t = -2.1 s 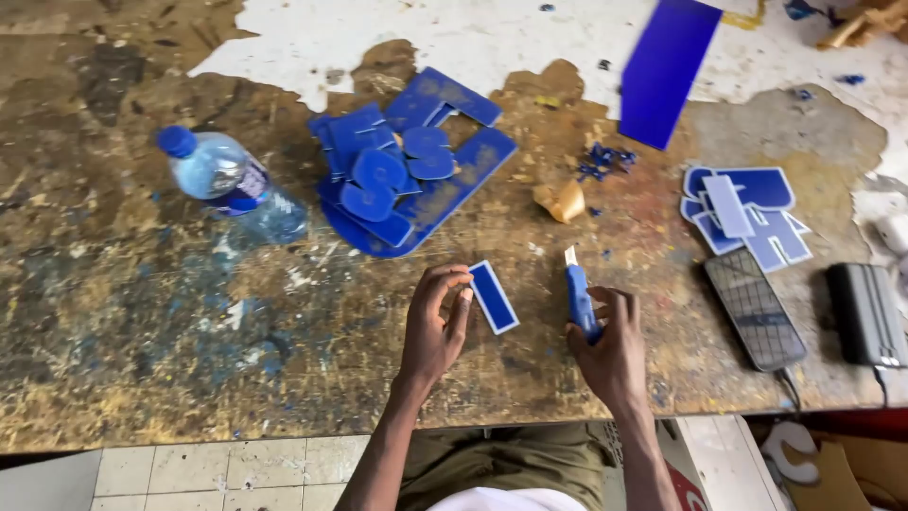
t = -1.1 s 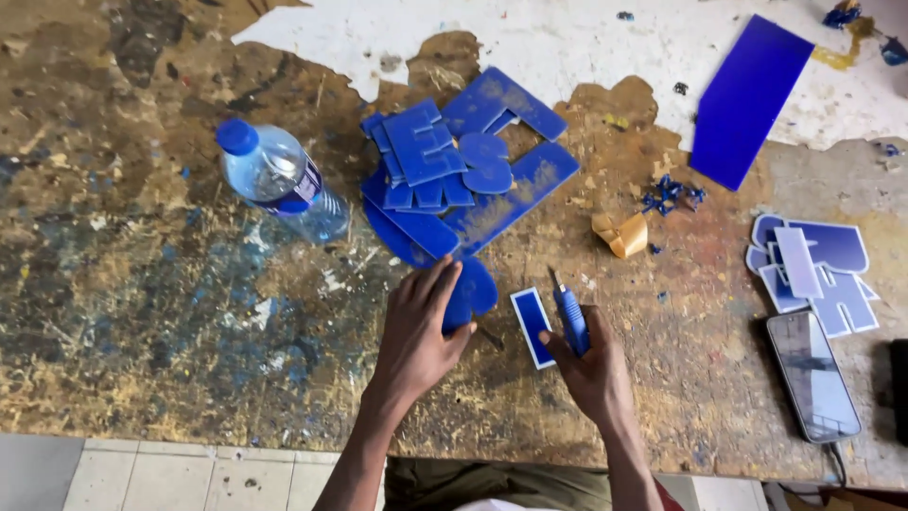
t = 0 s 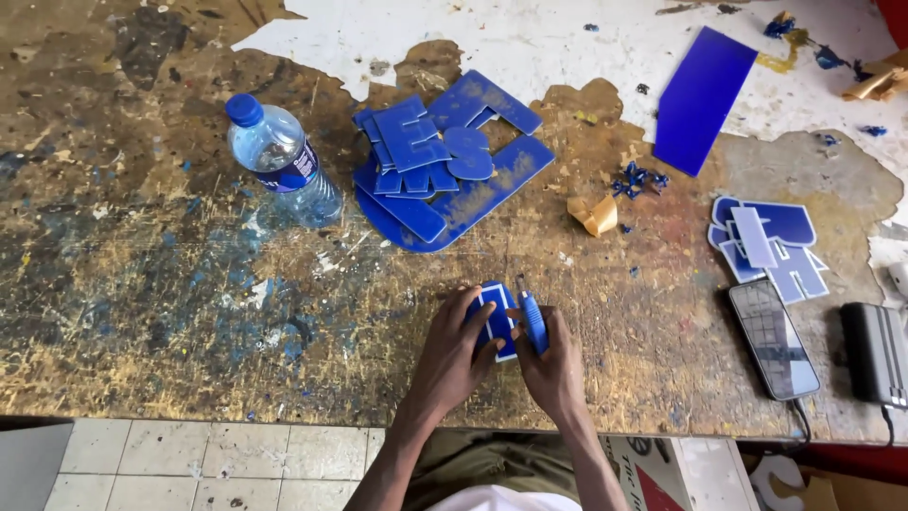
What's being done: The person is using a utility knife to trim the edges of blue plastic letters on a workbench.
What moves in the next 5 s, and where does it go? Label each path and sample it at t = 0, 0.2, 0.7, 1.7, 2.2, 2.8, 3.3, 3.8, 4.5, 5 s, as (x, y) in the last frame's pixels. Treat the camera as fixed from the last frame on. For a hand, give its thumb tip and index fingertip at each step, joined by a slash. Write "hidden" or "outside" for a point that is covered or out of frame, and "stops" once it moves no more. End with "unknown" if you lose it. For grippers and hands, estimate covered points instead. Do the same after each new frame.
blue utility knife: (532, 318) (530, 319) (526, 318) (617, 324) (602, 350) (617, 335) (558, 341) stops
blue rectangular piece with white border: (499, 321) (499, 323) (488, 336) (487, 337) (486, 335) (485, 340) (490, 342) stops
left hand: (502, 339)/(495, 303) (486, 340)/(495, 308) (490, 380)/(492, 317) (500, 373)/(489, 325) (502, 371)/(491, 321) (500, 380)/(488, 318) (506, 379)/(497, 325) (508, 377)/(495, 322) (509, 378)/(498, 321) (517, 384)/(499, 320)
right hand: (514, 335)/(518, 321) (517, 338)/(516, 318) (517, 346)/(515, 323) (672, 350)/(610, 288) (635, 346)/(587, 314) (612, 348)/(608, 316) (530, 339)/(533, 314) (525, 326)/(534, 315) stops

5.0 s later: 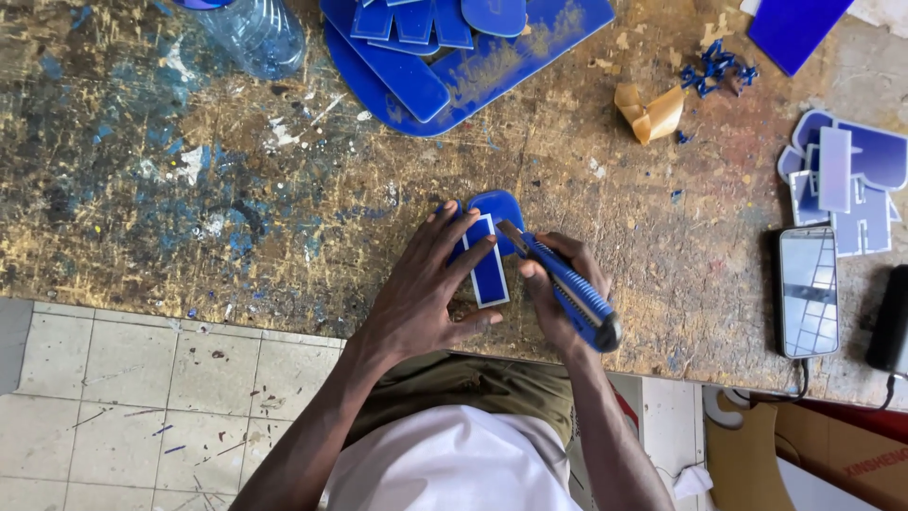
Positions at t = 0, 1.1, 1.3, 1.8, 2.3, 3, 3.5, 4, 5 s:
blue utility knife: (562, 284) (584, 282) (587, 281) (587, 278) (586, 276) (560, 286) (550, 288) (546, 286) (559, 278)
left hand: (506, 319)/(496, 240) (607, 354)/(557, 232) (607, 349)/(558, 228) (609, 347)/(563, 234) (606, 343)/(561, 231) (499, 304)/(483, 231) (485, 308)/(476, 229) (483, 308)/(476, 233) (494, 309)/(489, 241)
right hand: (527, 257)/(539, 235) (550, 259)/(571, 239) (552, 259)/(570, 239) (556, 258)/(574, 239) (561, 256)/(580, 233) (528, 259)/(538, 242) (522, 261)/(525, 242) (518, 260)/(522, 239) (523, 258)/(517, 236)

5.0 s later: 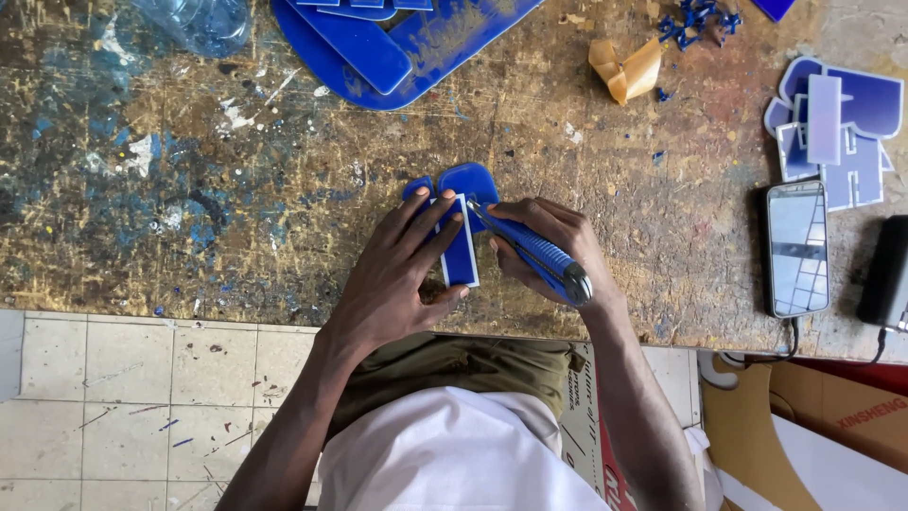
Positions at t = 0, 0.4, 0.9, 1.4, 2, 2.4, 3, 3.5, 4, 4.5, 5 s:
blue utility knife: (533, 251) (534, 251) (531, 254) (533, 256) (530, 255) (527, 254) (530, 254) (528, 254) (527, 258) (522, 263) (518, 273)
right hand: (496, 233)/(487, 210) (495, 237)/(487, 212) (490, 240)/(488, 209) (499, 240)/(497, 216) (498, 237)/(495, 215) (496, 237)/(491, 212) (492, 240)/(489, 209) (491, 244)/(489, 208) (490, 248)/(487, 212) (489, 248)/(484, 215) (489, 256)/(483, 227)

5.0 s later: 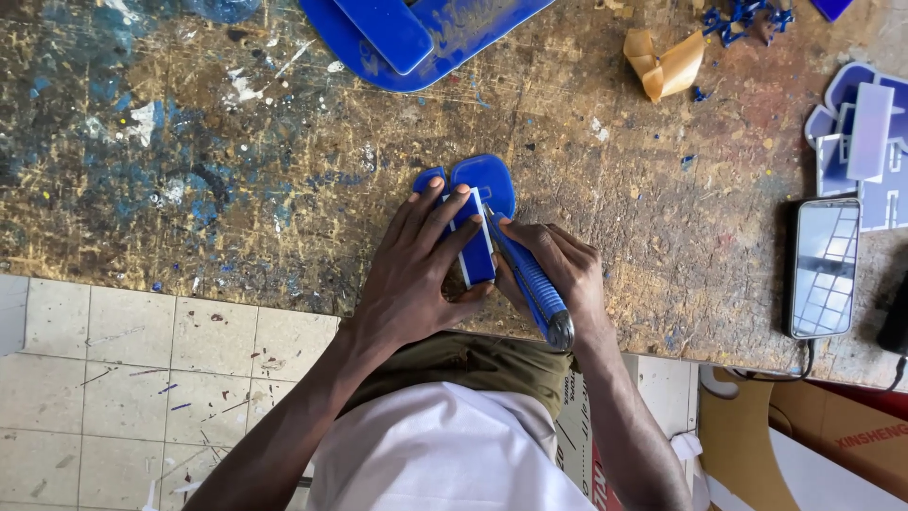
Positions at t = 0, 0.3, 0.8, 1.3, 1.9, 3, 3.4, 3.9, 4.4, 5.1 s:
blue utility knife: (531, 278) (533, 277) (542, 300) (555, 285) (536, 278) (524, 263) (522, 261) (543, 240) (541, 242) (537, 250)
blue rectangular piece with white border: (472, 237) (472, 238) (473, 239) (468, 236) (456, 243) (450, 232) (451, 232) (460, 233) stops
left hand: (494, 284)/(481, 220) (493, 283)/(481, 220) (490, 284)/(480, 220) (489, 285)/(476, 216) (466, 297)/(473, 222) (442, 286)/(469, 217) (445, 284)/(469, 218) (464, 283)/(471, 212) (469, 279)/(472, 212) (472, 280)/(473, 209)
right hand: (501, 257)/(498, 228) (505, 254)/(502, 225) (509, 279)/(507, 249) (517, 263)/(525, 235) (502, 256)/(511, 224) (492, 236)/(505, 213) (491, 236)/(502, 211) (506, 228)/(502, 194) (500, 231)/(500, 198) (495, 240)/(494, 197)

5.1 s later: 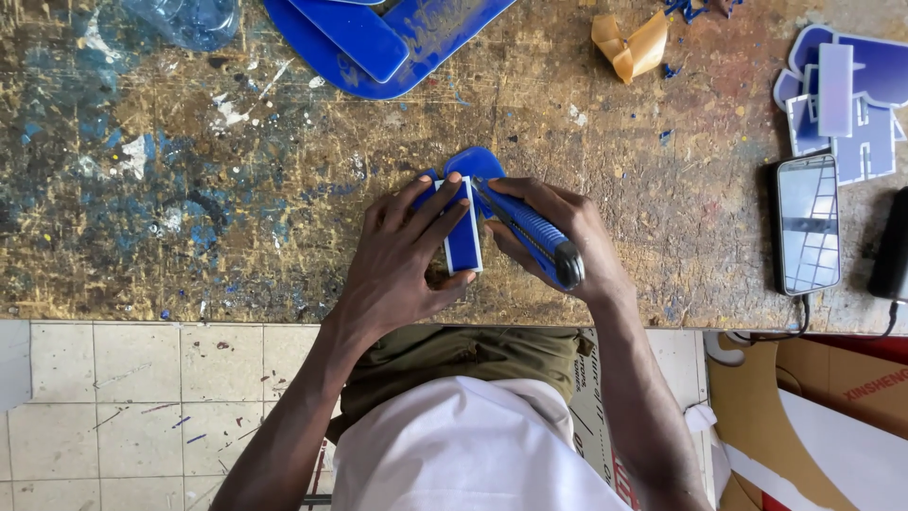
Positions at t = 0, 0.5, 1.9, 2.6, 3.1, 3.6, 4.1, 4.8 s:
blue utility knife: (533, 233) (535, 212) (517, 270) (553, 282) (533, 275) (522, 266) (525, 260) (502, 231)
blue rectangular piece with white border: (458, 226) (459, 226) (458, 225) (459, 226) (449, 225) (434, 229) (423, 230) (427, 217)
left hand: (474, 271)/(467, 202) (475, 273)/(467, 202) (469, 270)/(467, 204) (470, 272)/(467, 201) (465, 270)/(453, 185) (457, 286)/(415, 175) (442, 279)/(417, 180) (439, 268)/(434, 171)
right hand: (492, 228)/(486, 186) (492, 215)/(479, 178) (486, 251)/(486, 222) (515, 259)/(525, 227) (496, 266)/(523, 225) (479, 262)/(508, 211) (482, 253)/(504, 204) (465, 203)/(470, 179)

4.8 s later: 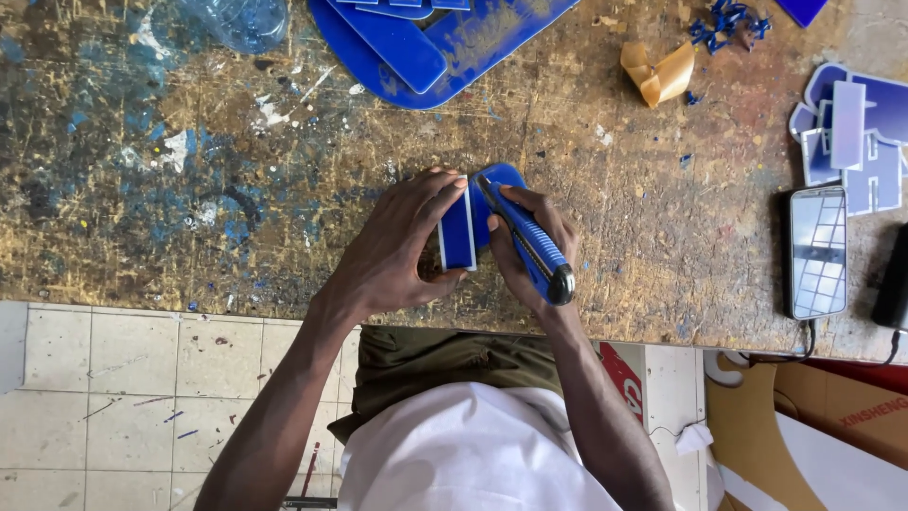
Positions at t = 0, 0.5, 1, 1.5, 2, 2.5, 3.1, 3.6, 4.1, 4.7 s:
blue utility knife: (529, 241) (533, 245) (534, 245) (531, 244) (532, 246) (572, 259) (551, 273) stops
left hand: (463, 274)/(467, 181) (463, 278)/(472, 191) (464, 278)/(471, 190) (467, 275)/(472, 189) (468, 273)/(469, 206) stops
right hand: (494, 212)/(501, 190) (500, 214)/(506, 200) (499, 217)/(506, 199) (497, 214)/(503, 198) (498, 217)/(503, 200) (540, 227)/(547, 210) (521, 252)/(538, 224) (514, 248)/(531, 215) stops

